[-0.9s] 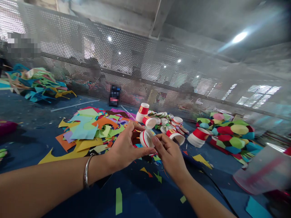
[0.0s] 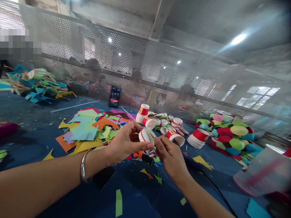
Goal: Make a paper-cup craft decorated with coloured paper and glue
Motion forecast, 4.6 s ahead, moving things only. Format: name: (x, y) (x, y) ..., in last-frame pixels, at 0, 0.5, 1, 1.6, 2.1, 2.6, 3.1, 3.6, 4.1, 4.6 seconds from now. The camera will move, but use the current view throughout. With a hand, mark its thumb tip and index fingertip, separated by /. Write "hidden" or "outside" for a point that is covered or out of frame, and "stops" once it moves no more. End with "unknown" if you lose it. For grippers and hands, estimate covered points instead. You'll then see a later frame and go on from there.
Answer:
white cut-down paper cup base with red stripe: (146, 137) (146, 136) (146, 136) (146, 138) (147, 140) (146, 143) (145, 144) (146, 141) (146, 143) (146, 140)
left hand: (154, 146)/(143, 133) (150, 139)/(142, 133) (148, 136)/(143, 132) (148, 135)/(141, 131) (147, 137)/(142, 134) (146, 136)/(141, 134) (146, 136)/(141, 137) (146, 132)/(144, 135) (147, 135)/(145, 137) (145, 129)/(149, 137)
right hand: (155, 138)/(156, 150) (154, 139)/(155, 149) (154, 140)/(154, 149) (154, 140)/(154, 150) (154, 141)/(155, 150) (153, 143)/(154, 152) (152, 143)/(152, 152) (154, 141)/(155, 149) stops

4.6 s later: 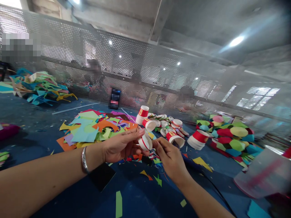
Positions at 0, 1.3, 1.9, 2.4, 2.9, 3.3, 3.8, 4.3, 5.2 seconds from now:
left hand: (144, 131)/(148, 138) (149, 146)/(148, 139) (148, 149)/(145, 137) (149, 145)/(146, 138) (148, 142)/(145, 135) (146, 141)/(145, 134) (146, 146)/(145, 135) (144, 142)/(146, 135) (145, 143)/(147, 138)

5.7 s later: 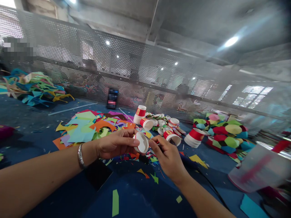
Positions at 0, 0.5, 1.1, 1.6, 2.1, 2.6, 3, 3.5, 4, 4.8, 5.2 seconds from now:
left hand: (139, 143)/(143, 141) (139, 135)/(146, 139) (140, 136)/(147, 141) (138, 134)/(145, 144) (139, 135)/(146, 145) (139, 135)/(149, 145) (138, 132)/(145, 140) (142, 135)/(148, 144) (142, 135)/(145, 137) (144, 151)/(144, 139) (142, 148)/(145, 139)

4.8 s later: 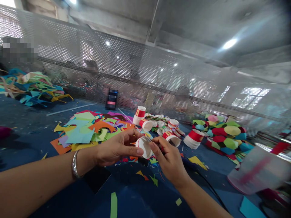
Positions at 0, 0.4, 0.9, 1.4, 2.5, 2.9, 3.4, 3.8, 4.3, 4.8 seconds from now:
white cut-down paper cup base with red stripe: (144, 147) (144, 147) (141, 145) (141, 145) (141, 147) (140, 146) (138, 142) (135, 140) (142, 177) (142, 169)
left hand: (143, 152)/(144, 140) (141, 149)/(144, 140) (137, 142)/(142, 141) (137, 137)/(147, 141) (139, 137)/(148, 147) (139, 136)/(147, 148) (140, 140)/(141, 139) (138, 150)/(139, 134) (143, 200)/(151, 170) (143, 188)/(148, 161)
right hand: (151, 144)/(151, 149) (151, 143)/(152, 151) (151, 144)/(151, 151) (151, 143)/(152, 151) (150, 145)/(149, 151) (150, 144)/(150, 152) (152, 140)/(154, 148) (149, 142)/(153, 147) (151, 139)/(152, 139) (148, 141)/(147, 138)

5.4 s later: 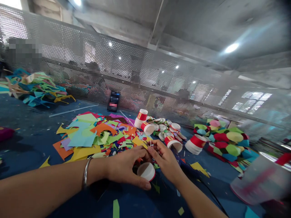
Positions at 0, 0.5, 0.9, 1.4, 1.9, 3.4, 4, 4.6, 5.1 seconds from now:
white cut-down paper cup base with red stripe: (146, 173) (150, 165) (146, 160) (141, 142) (145, 152) (140, 143) (139, 143) (140, 144) (140, 141)
small dark metal snips: hidden hidden hidden hidden (154, 149) (146, 153) (146, 151) (146, 152) (148, 148)
left hand: (149, 192)/(152, 164) (154, 182)/(153, 160) (151, 173)/(149, 157) (144, 143)/(145, 142) (147, 163)/(148, 145) (140, 153)/(145, 137) (139, 152)/(144, 136) (137, 153)/(146, 137) (138, 145)/(147, 137)
right hand: (149, 147)/(147, 145) (151, 144)/(148, 144) (160, 138)/(157, 139) (156, 142)/(154, 142) (150, 148)/(151, 151) (145, 155)/(145, 159) (147, 152)/(148, 158) (147, 153)/(149, 161) (150, 148)/(150, 159)

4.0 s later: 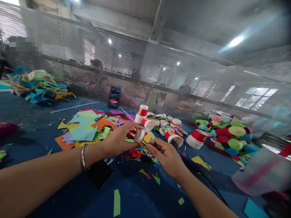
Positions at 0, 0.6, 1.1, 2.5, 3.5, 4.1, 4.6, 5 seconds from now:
white cut-down paper cup base with red stripe: (139, 136) (140, 137) (141, 135) (140, 150) (142, 144) (140, 146) (141, 146) (143, 149)
small dark metal snips: (146, 144) (146, 144) (149, 141) (153, 140) (151, 146) (153, 149) (152, 136) (152, 136)
left hand: (139, 145)/(144, 130) (137, 146)/(147, 131) (138, 138)/(147, 130) (146, 150)/(142, 154) (147, 148)/(140, 152) (147, 149)/(143, 153) (145, 147)/(143, 142) (147, 148)/(144, 144)
right hand: (147, 145)/(148, 151) (148, 145)/(149, 153) (150, 141)/(150, 151) (148, 144)/(150, 150) (147, 149)/(150, 151) (148, 149)/(150, 155) (152, 139)/(152, 146) (149, 141)/(151, 149)

